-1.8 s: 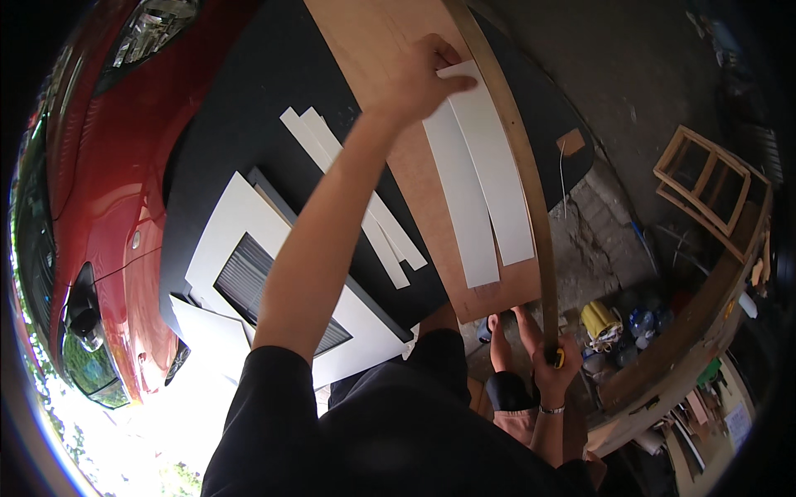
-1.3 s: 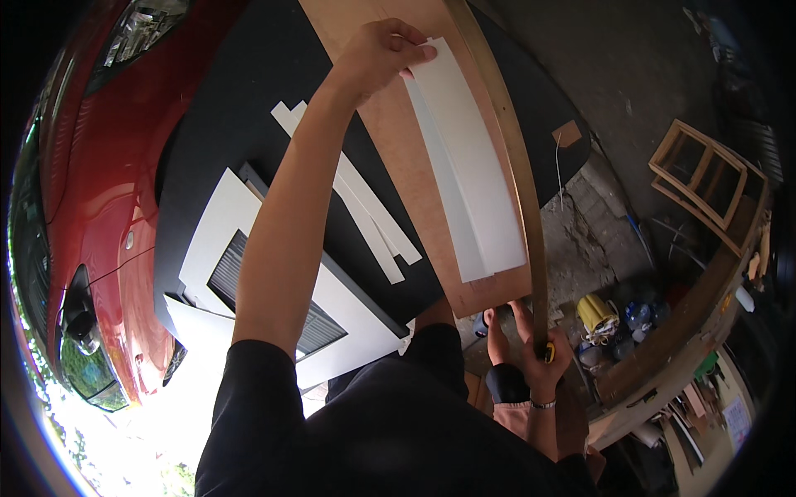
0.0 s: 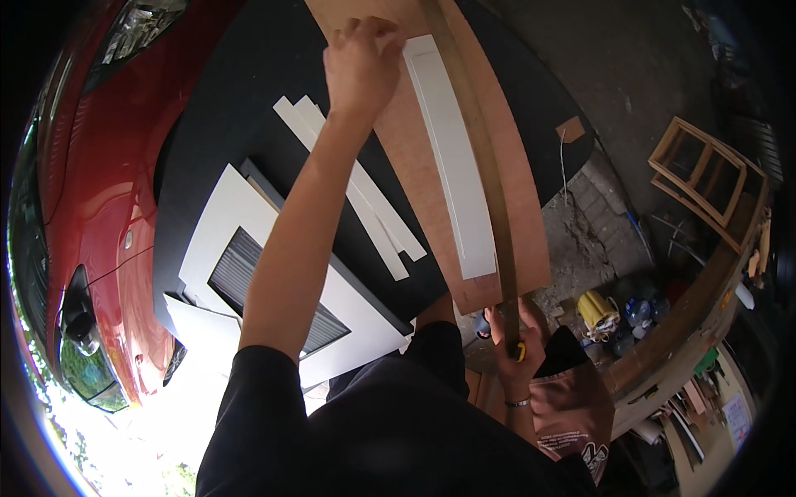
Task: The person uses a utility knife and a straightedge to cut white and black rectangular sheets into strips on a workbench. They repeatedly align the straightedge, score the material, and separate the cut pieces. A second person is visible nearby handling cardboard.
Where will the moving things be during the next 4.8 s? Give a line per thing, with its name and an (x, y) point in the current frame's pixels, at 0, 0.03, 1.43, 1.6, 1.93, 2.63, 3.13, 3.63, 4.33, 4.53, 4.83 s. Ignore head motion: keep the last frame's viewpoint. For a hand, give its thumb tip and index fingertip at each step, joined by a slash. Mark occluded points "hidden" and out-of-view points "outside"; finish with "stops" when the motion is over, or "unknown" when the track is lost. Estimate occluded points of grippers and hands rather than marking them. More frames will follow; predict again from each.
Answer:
yellow utility knife: (520, 352) (516, 352) (483, 262) (483, 264) stops
long brown straightedge: (486, 162) (483, 162) (458, 169) (457, 166) stops
left hand: (409, 44)/(399, 32) (402, 41)/(392, 27) (441, 85)/(440, 81) (439, 85)/(437, 82) (433, 81)/(438, 80) (423, 68)/(435, 66) stops
right hand: (504, 339)/(514, 339) (500, 339)/(509, 338) (460, 262)/(485, 237) (462, 265)/(486, 239) stops

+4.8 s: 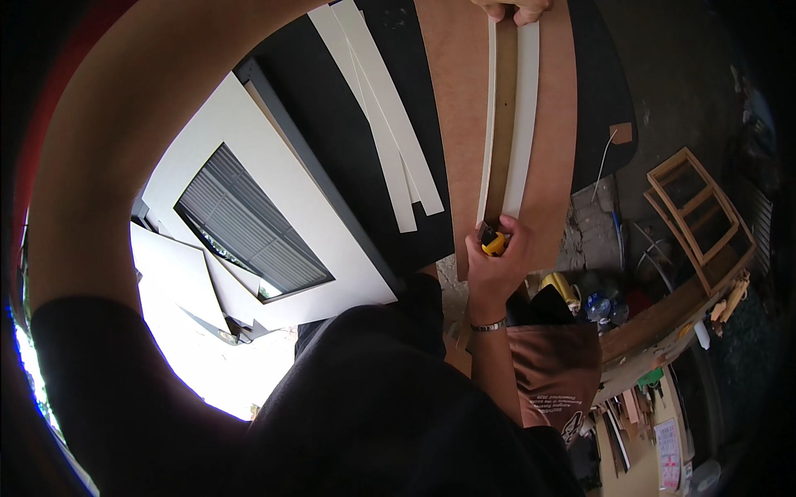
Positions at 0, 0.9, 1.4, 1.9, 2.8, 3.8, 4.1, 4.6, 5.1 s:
yellow utility knife: (494, 242) (511, 249) (558, 110) (540, 64) (542, 71) (525, 180) (517, 218) (507, 258) (521, 215)
long brown straightedge: (504, 124) (505, 134) (508, 115) (505, 102) (502, 98) (506, 87) (505, 90) (507, 97) (499, 114)
left hand: (500, 17)/(510, 19) (508, 19)/(523, 15) (496, 184)/(503, 86) (489, 192)/(502, 93) (490, 188)/(503, 93) (490, 181)/(503, 91) (491, 180)/(503, 90) (490, 178)/(503, 88) (483, 208)/(485, 138)
right hand: (473, 233)/(504, 217) (492, 238)/(520, 223) (557, 85)/(560, 65) (527, 25)/(529, 5) (523, 34)/(525, 13) (518, 154)/(524, 121) (510, 212)/(518, 180) (498, 250)/(512, 220) (506, 197)/(519, 200)

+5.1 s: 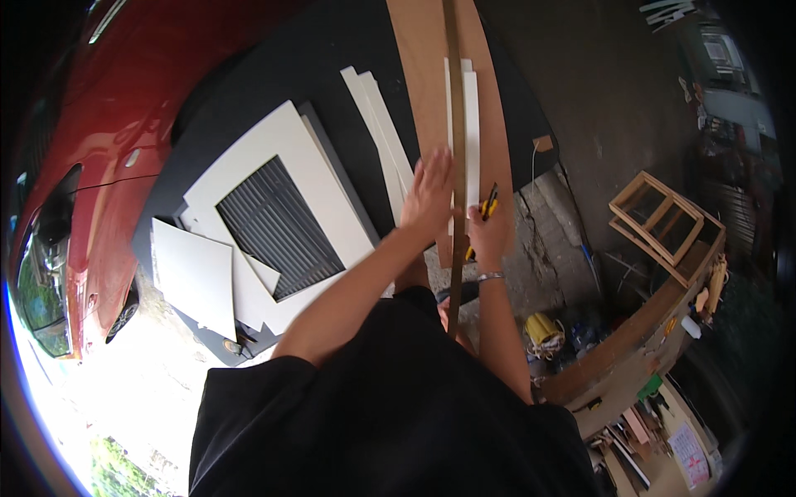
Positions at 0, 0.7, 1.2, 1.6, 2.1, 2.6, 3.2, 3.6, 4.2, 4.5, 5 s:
yellow utility knife: (484, 217) (514, 258) (485, 296) (541, 239) (561, 208) (510, 135) (495, 131) stops
long brown straightedge: (459, 143) (459, 143) (477, 121) (511, 82) (514, 73) (507, 74) stops
white strip with black reverse side: (451, 137) (451, 137) (451, 137) (451, 137) (472, 137) (462, 144) (392, 231) (369, 326) (210, 352) (188, 375) (222, 405)
narrow white strip: (473, 139) (500, 146) stops
left hand: (455, 214)/(451, 161) (422, 264)/(421, 251) (436, 262)/(423, 239) (450, 253)/(431, 235) (470, 161)/(448, 146) (452, 166)/(439, 165) (395, 229)/(391, 228) (349, 294)/(362, 276) (233, 316)/(217, 294) (215, 323)/(202, 307) (293, 387)/(285, 393)
right hand: (471, 206)/(482, 209) (504, 252)/(509, 256) (473, 291)/(481, 292) (527, 236)/(535, 232) (550, 204)/(562, 198) (508, 153)/(513, 114) (412, 211)/(403, 214) (386, 242)/(373, 237) (288, 313)/(291, 303) (297, 391)/(297, 370) (293, 347)/(288, 325)

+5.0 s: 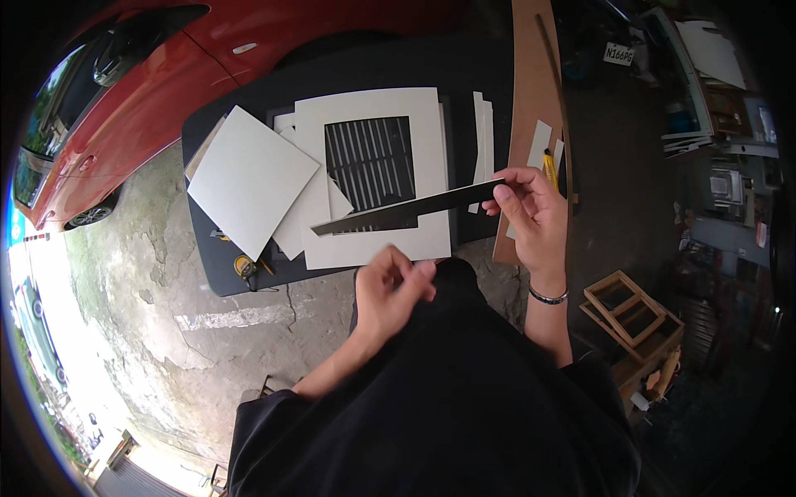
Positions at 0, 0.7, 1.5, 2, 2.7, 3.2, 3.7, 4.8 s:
white strip with black reverse side: (417, 207) (511, 260) (498, 243) (488, 235) (501, 187) (496, 229) (513, 233) (417, 237)
left hand: (420, 258)/(400, 268) (501, 262)/(506, 253) (565, 258)/(566, 238) (542, 245)/(537, 233) (506, 240)/(477, 208) (511, 215)/(479, 174) (521, 203)/(493, 171) (424, 253)/(420, 248)
right hand: (496, 190)/(494, 178) (580, 232)/(580, 225) (596, 206)/(590, 197) (607, 210)/(594, 188) (525, 253)/(520, 255) (510, 272)/(505, 288) (530, 285)/(522, 298) (448, 223)/(455, 216)

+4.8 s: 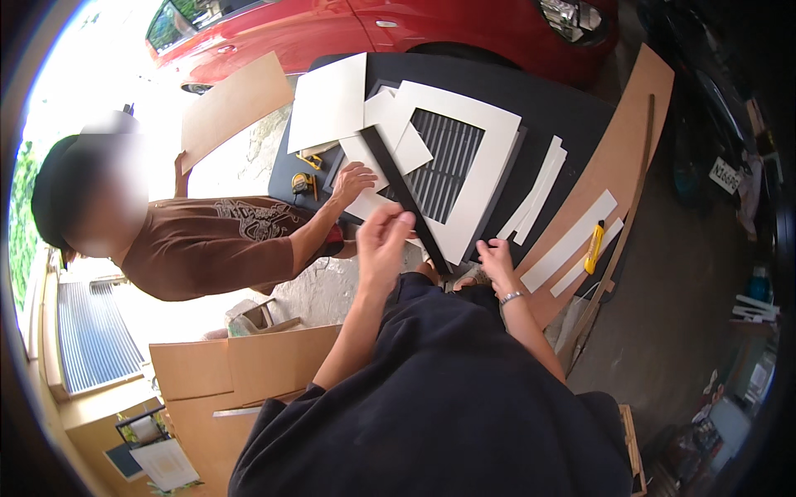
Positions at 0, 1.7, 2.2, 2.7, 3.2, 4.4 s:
white strip with black reverse side: (407, 203) (494, 230) (615, 280) (617, 327) (526, 450) outside
white mat frame with window: (432, 168) (600, 191) (593, 181) stops
left hand: (405, 217)/(405, 214) (482, 247)/(481, 243) (572, 293)/(575, 285) (564, 311)/(567, 303) (526, 383)/(537, 378) outside
right hand: (475, 243)/(487, 242) (613, 286)/(616, 286) (655, 273)/(659, 243) (671, 336)/(670, 330) (524, 494)/(525, 489) outside

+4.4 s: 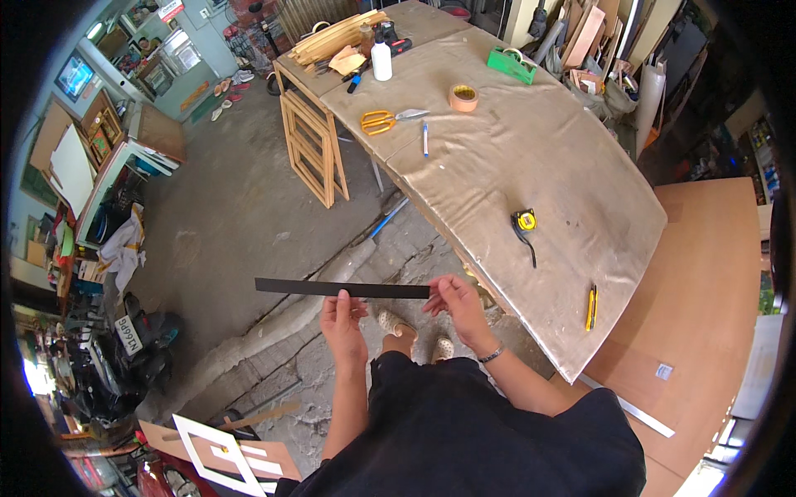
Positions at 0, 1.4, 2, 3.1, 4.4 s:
white strip with black reverse side: (343, 290) (311, 171) (273, 248) (337, 493) (230, 450)
green tape dispenser: (511, 65) (520, 75) hidden (183, 413) outside
left hand: (342, 294)/(347, 296) (316, 169)/(319, 177) (278, 244)/(286, 250) (336, 491)/(336, 490) (228, 450)/(228, 447)
right hand: (440, 282)/(433, 287) (540, 86)/(545, 77) (479, 72)/(491, 62) (181, 391)/(171, 381) (227, 496)/outside

